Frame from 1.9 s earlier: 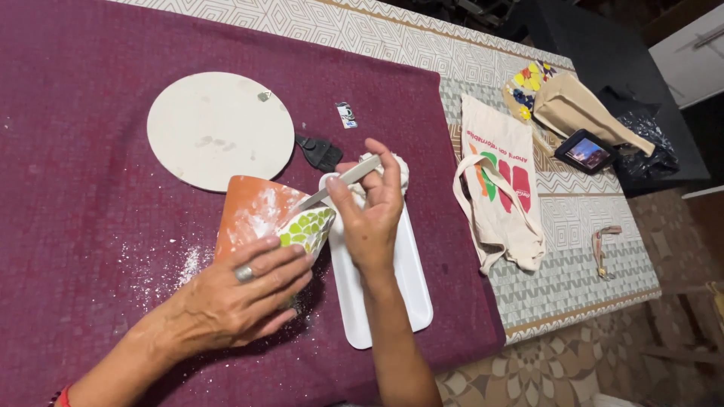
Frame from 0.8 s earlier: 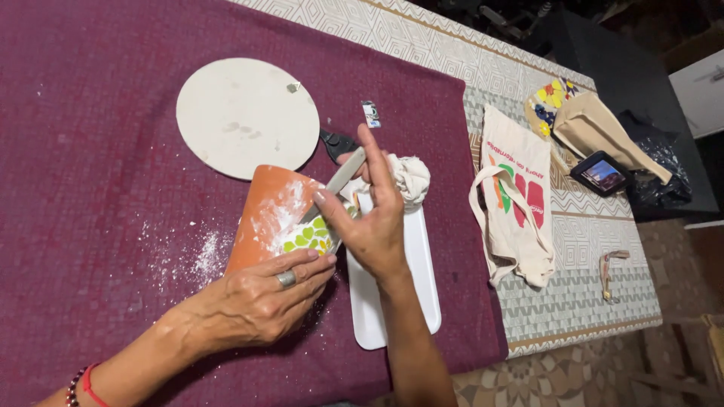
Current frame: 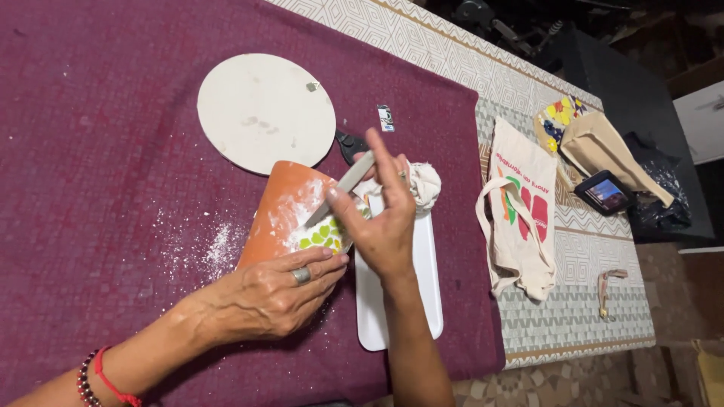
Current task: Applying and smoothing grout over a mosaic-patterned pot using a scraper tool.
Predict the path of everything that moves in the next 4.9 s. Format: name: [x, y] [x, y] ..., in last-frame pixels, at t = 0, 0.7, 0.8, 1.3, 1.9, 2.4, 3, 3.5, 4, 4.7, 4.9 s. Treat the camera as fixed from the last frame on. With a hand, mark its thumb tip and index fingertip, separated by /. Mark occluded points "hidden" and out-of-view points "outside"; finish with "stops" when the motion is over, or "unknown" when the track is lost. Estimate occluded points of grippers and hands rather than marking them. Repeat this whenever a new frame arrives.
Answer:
terracotta pot with flower mosaic: [299, 226] [294, 226] [294, 227] [294, 227] [291, 228] [295, 229] [303, 236] [303, 240] [305, 240] [314, 239] [315, 239]
grey-handled scraper knife: [342, 189] [324, 185] [322, 186] [319, 185] [295, 198] [309, 188] [316, 182] [311, 192] [322, 195] [356, 205] [376, 196]
left hand: [320, 288]/[342, 277] [319, 289]/[341, 276] [320, 291]/[342, 276] [321, 290]/[343, 277] [319, 285]/[345, 276] [320, 291]/[346, 278] [308, 306]/[291, 274] [305, 313]/[291, 284] [308, 314]/[292, 289] stops
right hand: [330, 189]/[371, 131] [312, 193]/[345, 119] [309, 194]/[340, 118] [306, 194]/[337, 115] [279, 215]/[295, 132] [292, 204]/[309, 120] [301, 191]/[324, 120] [296, 208]/[308, 133] [307, 209]/[324, 140] [340, 213]/[372, 158] [363, 200]/[404, 153]

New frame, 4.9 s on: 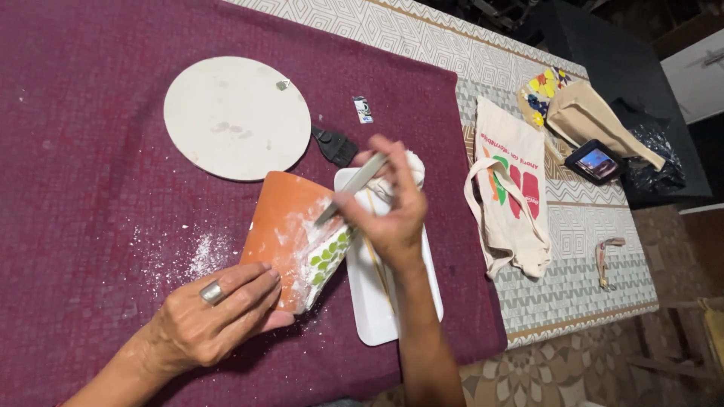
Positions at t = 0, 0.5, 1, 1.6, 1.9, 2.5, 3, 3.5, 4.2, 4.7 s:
grey-handled scraper knife: [350, 190] [363, 190] [334, 217] [312, 226] [313, 214] [319, 234] [323, 224] [338, 256] [315, 315] [308, 314]
left hand: [297, 317]/[276, 291] [298, 314]/[278, 287] [300, 315]/[278, 290] [296, 315]/[276, 290] [294, 316]/[273, 294] [294, 316]/[271, 291] [294, 316]/[274, 293] [294, 312]/[287, 292] [296, 309]/[295, 300] [306, 315]/[300, 302]
right hand: [337, 195]/[373, 143] [350, 196]/[389, 148] [320, 230]/[347, 171] [296, 237]/[321, 175] [296, 223]/[326, 164] [307, 257]/[322, 195] [307, 239]/[332, 176] [321, 261]/[349, 243] [309, 328]/[309, 337] [290, 348]/[295, 335]

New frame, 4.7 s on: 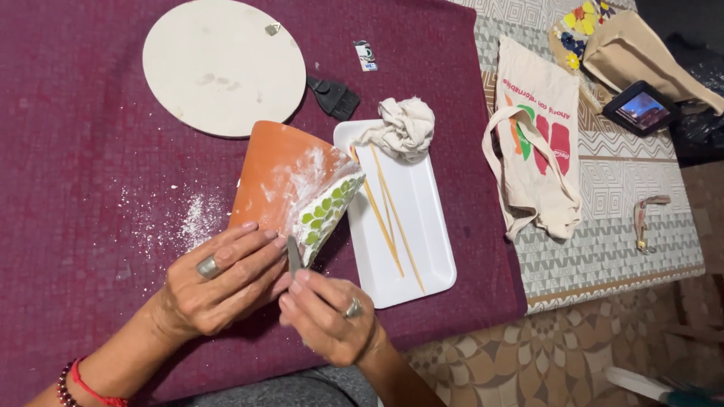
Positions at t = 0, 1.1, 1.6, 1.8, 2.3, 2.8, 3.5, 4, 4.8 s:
grey-handled scraper knife: [297, 277] [303, 289] [301, 288] [300, 279] [301, 297] [303, 279] [288, 284] [299, 280] [296, 280]
left hand: [294, 278]/[286, 264] [297, 281]/[283, 267] [282, 283]/[281, 265] [280, 286]/[281, 265] [282, 280]/[273, 268] [274, 282]/[276, 264] [262, 283]/[273, 269] [262, 289]/[268, 270] [262, 291]/[266, 272]
right hand: [278, 312]/[283, 299] [281, 319]/[288, 300] [277, 314]/[284, 296] [275, 300]/[281, 289] [278, 322]/[280, 303] [276, 293]/[284, 284] [270, 303]/[271, 299] [271, 293]/[281, 287] [272, 291]/[275, 286]

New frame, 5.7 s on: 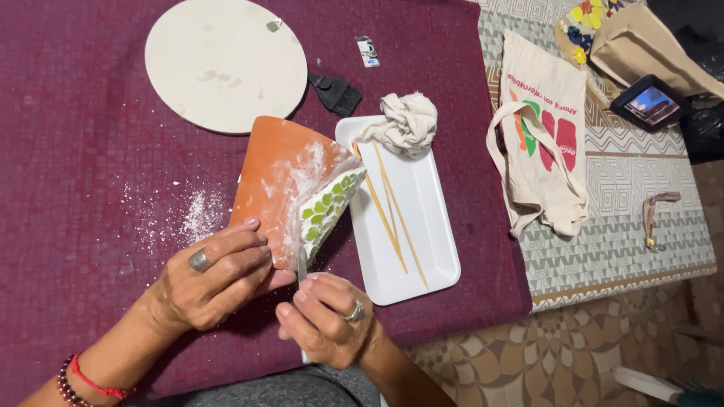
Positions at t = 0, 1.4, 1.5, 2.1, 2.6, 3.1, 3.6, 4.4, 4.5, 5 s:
terracotta pot with flower mosaic: [292, 189] [262, 176] [259, 177] [245, 178] [240, 176] [242, 176] [240, 177] [245, 175] stops
grey-handled scraper knife: [303, 301] [269, 277] [268, 275] [261, 278] [259, 273] [261, 285] [262, 295] [292, 301] [322, 275] [314, 205]
left hand: [289, 279]/[268, 264] [254, 253]/[249, 236] [257, 258]/[251, 242] [243, 257]/[229, 237] [234, 257]/[223, 239] [234, 257]/[228, 242] [233, 257]/[228, 244] [237, 256]/[229, 243] [234, 256]/[230, 241] [242, 255]/[233, 240]
right hand: [281, 331]/[282, 307] [262, 284]/[262, 283] [264, 278]/[259, 277] [255, 295]/[255, 287] [254, 280]/[245, 276] [240, 297]/[238, 280] [243, 316]/[240, 300] [270, 318]/[272, 298] [313, 282]/[298, 272] [299, 208]/[324, 185]

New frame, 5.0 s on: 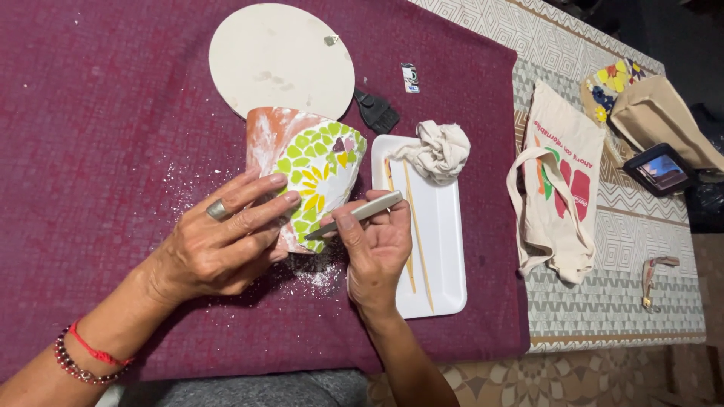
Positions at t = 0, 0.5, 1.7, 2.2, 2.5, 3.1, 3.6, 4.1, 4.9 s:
terracotta pot with flower mosaic: [302, 177] [300, 177] [304, 180] [306, 181] [299, 181] [270, 180] [260, 176] [255, 172] [247, 164]
grey-handled scraper knife: [354, 215] [351, 221] [365, 198] [373, 197] [372, 194] [366, 166] [342, 166] [324, 152] [324, 150]
left hand: [283, 251]/[276, 235] [281, 250]/[274, 235] [287, 252]/[274, 238] [290, 253]/[277, 238] [289, 268]/[279, 226] [289, 263]/[243, 213] [284, 258]/[236, 218] [285, 248]/[237, 219] [275, 242]/[248, 213]
right hand: [341, 216]/[367, 198] [337, 220]/[360, 205] [359, 197]/[401, 174] [363, 197]/[412, 166] [362, 194]/[410, 168] [380, 164]/[402, 148] [351, 166]/[375, 145] [334, 150]/[357, 133] [349, 140]/[355, 139]

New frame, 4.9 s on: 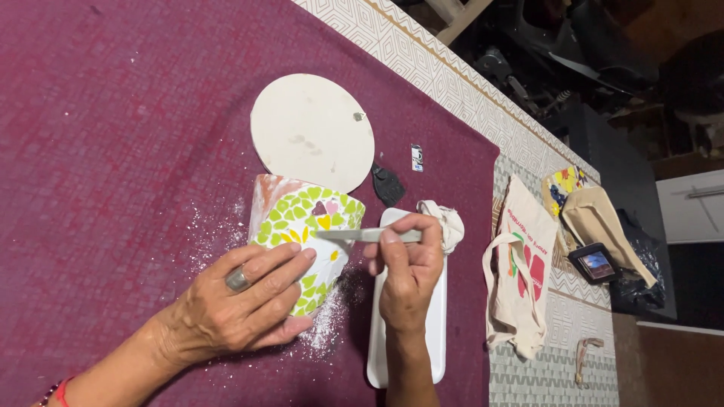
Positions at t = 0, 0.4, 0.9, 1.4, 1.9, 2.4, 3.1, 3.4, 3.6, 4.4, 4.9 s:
grey-handled scraper knife: [365, 235] [362, 233] [351, 223] [350, 215] [354, 212] [353, 215] [369, 231] [365, 233] [372, 237] [376, 229] [377, 224]
left hand: [317, 321]/[295, 290] [316, 317]/[297, 287] [315, 318]/[301, 291] [318, 318]/[301, 291] [318, 319]/[302, 292] [317, 318]/[304, 290] [304, 312]/[312, 274] stops
right hand: [389, 232]/[395, 231] [383, 228]/[390, 228] [371, 218]/[380, 217] [368, 205]/[380, 204] [371, 203]/[384, 204] [371, 208]/[382, 210] [388, 233]/[388, 230] [384, 234]/[384, 231] [393, 235]/[392, 234] stops

